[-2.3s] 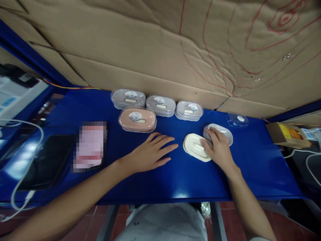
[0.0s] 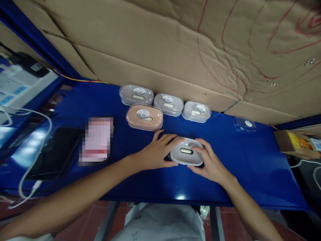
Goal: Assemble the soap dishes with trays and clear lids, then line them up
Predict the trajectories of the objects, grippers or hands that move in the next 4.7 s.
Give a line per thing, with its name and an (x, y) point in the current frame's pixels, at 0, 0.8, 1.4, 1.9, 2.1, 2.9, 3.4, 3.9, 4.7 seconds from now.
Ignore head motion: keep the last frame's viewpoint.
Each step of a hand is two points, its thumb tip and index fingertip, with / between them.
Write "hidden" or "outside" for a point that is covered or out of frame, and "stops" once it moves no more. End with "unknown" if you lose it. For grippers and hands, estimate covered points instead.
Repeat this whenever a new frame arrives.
gray slotted soap tray: (187, 152) (194, 143) (190, 146) (185, 144) (184, 148) (185, 153) (185, 153) (184, 154) (182, 149)
cream soap dish base: hidden (197, 158) (199, 156) (197, 151) (195, 154) hidden hidden hidden hidden
left hand: (176, 163)/(185, 140) (174, 155)/(183, 140) (180, 168)/(184, 142) (172, 161)/(184, 141) (176, 171)/(185, 143) (174, 170)/(187, 147) (174, 170)/(187, 147) (174, 172)/(188, 148) (172, 165)/(184, 150)
right hand: (190, 165)/(190, 148) (226, 134)/(229, 122) (199, 168)/(202, 135) (195, 164)/(201, 135) (193, 167)/(200, 136) (192, 165)/(196, 137) (192, 167)/(192, 139) (192, 164)/(191, 141) (224, 130)/(239, 122)

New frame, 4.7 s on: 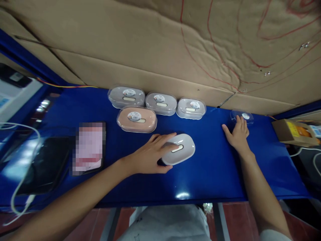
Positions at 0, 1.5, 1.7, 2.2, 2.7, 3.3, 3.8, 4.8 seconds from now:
gray slotted soap tray: (179, 149) (180, 146) (181, 148) (183, 154) stops
clear lid with sticker: (242, 118) (197, 144) (188, 148) (185, 152) (184, 152) (184, 152) stops
left hand: (169, 165)/(180, 149) (167, 158)/(176, 135) (168, 160)/(178, 135) (170, 165)/(181, 141) (169, 167)/(182, 142) stops
right hand: (221, 125)/(236, 115) (197, 155)/(198, 134) (192, 161)/(190, 139) (187, 170)/(185, 146) (186, 171)/(185, 146) (185, 170)/(185, 146) (184, 168)/(185, 143) (184, 169)/(182, 148)

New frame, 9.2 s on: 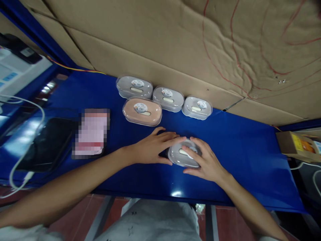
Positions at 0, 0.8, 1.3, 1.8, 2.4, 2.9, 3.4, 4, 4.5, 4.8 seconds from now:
gray slotted soap tray: (185, 153) (184, 152) (193, 136) (192, 133) (193, 132) (190, 127) stops
clear lid with sticker: (185, 151) (185, 151) (193, 135) (193, 132) (194, 130) (191, 125) stops
pink soap dish with clear lid: (142, 112) (142, 112) (142, 112) (142, 112) (144, 113) (143, 112) (144, 112) (153, 116) stops
left hand: (173, 164)/(186, 139) (173, 164)/(185, 138) (172, 151)/(184, 137) (171, 148)/(183, 138) (160, 126)/(166, 116) (158, 124)/(157, 104) (156, 124)/(156, 106) (152, 127)/(161, 117) (154, 127)/(164, 117) (155, 127)/(165, 118)
right hand: (184, 170)/(183, 148) (183, 167)/(183, 147) (192, 148)/(196, 131) (192, 145)/(195, 128) (202, 144)/(201, 139) (196, 147)/(195, 134) (195, 146)/(194, 133) (194, 147)/(197, 132) (194, 147)/(197, 132) unknown

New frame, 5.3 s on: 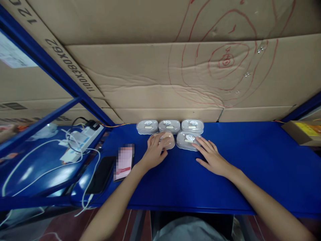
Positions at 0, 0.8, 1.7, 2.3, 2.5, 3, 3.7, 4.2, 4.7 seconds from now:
gray slotted soap tray: (189, 141) (189, 141) (189, 141) (189, 141) (189, 141) (189, 141) (189, 141) (189, 141) (203, 142)
clear lid with sticker: (189, 139) (189, 139) (189, 139) (189, 139) (189, 139) (189, 139) (189, 139) (189, 139) (203, 140)
left hand: (163, 149)/(170, 140) (165, 149)/(171, 142) (166, 149)/(171, 141) (166, 149)/(171, 141) (166, 149)/(171, 141) (166, 149)/(171, 141) (166, 148)/(169, 139) (169, 148)/(163, 135) (167, 147)/(164, 136)

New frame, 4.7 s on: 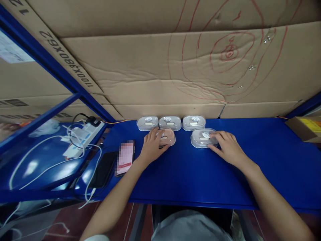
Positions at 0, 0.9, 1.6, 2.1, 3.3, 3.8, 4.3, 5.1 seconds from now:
gray slotted soap tray: (204, 139) (217, 124) stops
clear lid with sticker: (204, 137) (218, 122) stops
pink soap dish with clear lid: (162, 138) (177, 144) (213, 143) (245, 129) (245, 125) stops
clear lid with sticker: (147, 121) (147, 121) (147, 121) (148, 122) (193, 160) (210, 136) (193, 139) (192, 141)
gray slotted soap tray: (147, 124) (147, 124) (147, 124) (149, 125) (194, 165) (192, 159) (194, 166) (193, 158)
left hand: (168, 144)/(164, 132) (172, 152)/(176, 138) (172, 148)/(176, 140) (161, 136)/(163, 130) (191, 176)/(197, 157) (190, 180)/(190, 145) (191, 187)/(199, 161) (191, 185)/(195, 156)
right hand: (209, 145)/(210, 138) (220, 136)/(222, 121) (218, 150)/(218, 144) (251, 133)/(248, 126) (195, 177)/(189, 149) (212, 145)/(213, 131) (203, 152)/(198, 137) (204, 188)/(193, 159)

